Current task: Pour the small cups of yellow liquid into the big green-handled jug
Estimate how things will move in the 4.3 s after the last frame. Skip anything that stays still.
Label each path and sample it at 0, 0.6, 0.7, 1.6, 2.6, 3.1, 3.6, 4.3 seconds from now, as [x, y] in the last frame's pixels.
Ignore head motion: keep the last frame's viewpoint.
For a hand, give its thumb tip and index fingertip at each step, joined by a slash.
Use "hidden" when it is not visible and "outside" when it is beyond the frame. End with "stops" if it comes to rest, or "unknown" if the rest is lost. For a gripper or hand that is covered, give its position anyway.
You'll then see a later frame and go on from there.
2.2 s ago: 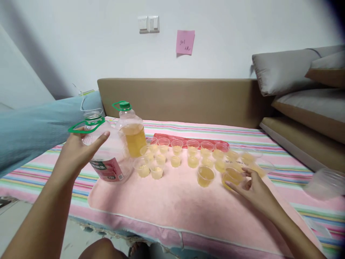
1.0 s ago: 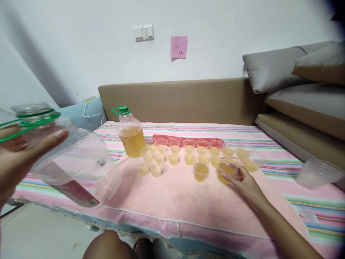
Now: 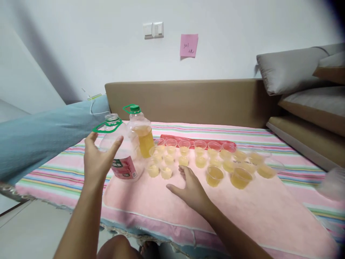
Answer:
clear plastic cup: [153, 168] [153, 170] [152, 170] [200, 180] [212, 193] stops
clear plastic cup: [167, 170] [169, 170] [169, 170] [251, 189] [236, 187] [230, 189] [228, 189] [223, 188]
right hand: [169, 185]/[177, 169] [164, 172]/[172, 163] [165, 172]/[173, 163] [248, 196]/[254, 176] [231, 191]/[230, 172] [229, 194]/[224, 174] [229, 194]/[221, 174] [231, 195]/[212, 182]

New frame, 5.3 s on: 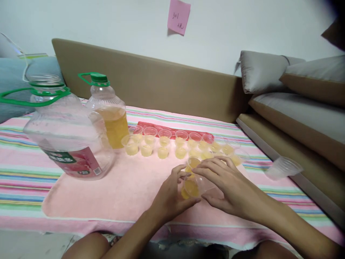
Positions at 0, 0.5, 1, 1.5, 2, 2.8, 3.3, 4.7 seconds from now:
clear plastic cup: [206, 184] [207, 185] [210, 187] [209, 187] [206, 182] [207, 182] [211, 181] [213, 186]
left hand: [201, 200]/[186, 167] [201, 201]/[186, 167] [201, 200]/[186, 167] [200, 200]/[187, 167] [200, 200]/[187, 168] [199, 199]/[193, 173] stops
right hand: [207, 189]/[192, 175] [210, 191]/[193, 174] [212, 189]/[201, 176] [213, 190]/[199, 178] [211, 190]/[197, 181] [206, 189]/[198, 171] [206, 191]/[221, 176] [212, 189]/[202, 176]

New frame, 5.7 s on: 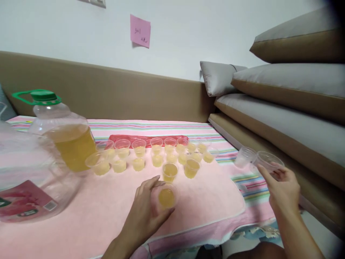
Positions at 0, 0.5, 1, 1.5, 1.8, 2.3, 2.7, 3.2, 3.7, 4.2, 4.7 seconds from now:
clear plastic cup: [167, 197] [167, 196] [166, 196] [167, 198] [167, 198] [167, 199] [160, 199] stops
clear plastic cup: [267, 165] [262, 169] [258, 173] stops
clear plastic cup: [119, 163] [119, 163] [119, 163] [119, 163] [119, 163] [119, 163] [119, 163] [117, 166] [118, 166] [115, 182] [124, 194]
left hand: [168, 204]/[159, 180] [169, 202]/[157, 178] [168, 204]/[155, 178] [145, 187]/[140, 178] [111, 177]/[95, 178] [118, 178]/[108, 177] [120, 171]/[105, 162] [121, 167]/[112, 148] [122, 166]/[114, 147] [121, 180]/[97, 155] [133, 195]/[114, 170]

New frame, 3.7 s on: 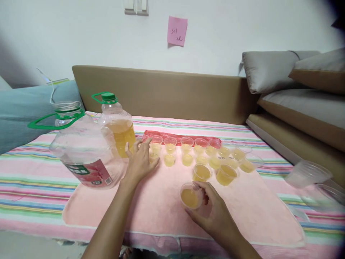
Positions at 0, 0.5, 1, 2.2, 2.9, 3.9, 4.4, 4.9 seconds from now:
clear plastic cup: [153, 156] [153, 170] [161, 182] [174, 185] [176, 186] [176, 186] [178, 184] [181, 182]
left hand: [157, 157]/[152, 140] [159, 169]/[141, 145] [170, 185]/[155, 160] [171, 190]/[184, 174] [169, 191]/[190, 175] [167, 192]/[194, 176] [172, 187]/[199, 174] [176, 185]/[205, 174]

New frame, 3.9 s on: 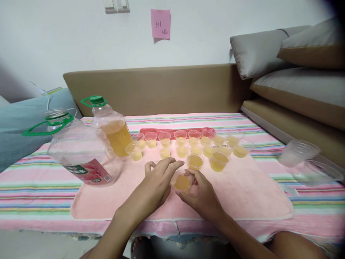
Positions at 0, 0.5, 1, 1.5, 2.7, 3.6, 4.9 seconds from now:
clear plastic cup: [182, 182] [182, 182] [182, 182] [182, 182] [161, 172] [163, 168] [162, 173]
clear plastic cup: [169, 177] [171, 175] [174, 172] [178, 171] [156, 162] stops
left hand: [160, 182]/[183, 165] [164, 178]/[187, 163] [167, 176]/[193, 163] [168, 176]/[197, 168] [147, 168]/[168, 150] [154, 168]/[166, 150] [163, 162]/[163, 145]
right hand: [179, 189]/[184, 172] [179, 189]/[185, 173] [179, 189]/[184, 172] [179, 189]/[184, 173] [154, 177]/[163, 163] [159, 175]/[167, 160] [160, 188]/[170, 165]

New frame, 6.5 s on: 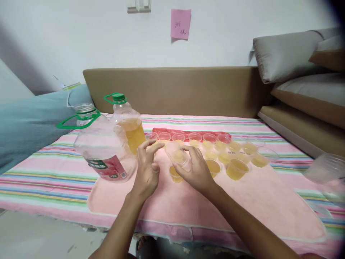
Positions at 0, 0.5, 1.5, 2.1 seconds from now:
clear plastic cup: [178, 154] [176, 155] [171, 162] [161, 153]
left hand: [155, 166]/[163, 146] [155, 170]/[167, 151] [172, 166]/[163, 150] [161, 160]/[145, 151]
right hand: [177, 162]/[180, 151] [176, 164]/[179, 153] [178, 164]/[177, 155] [169, 169]/[172, 165]

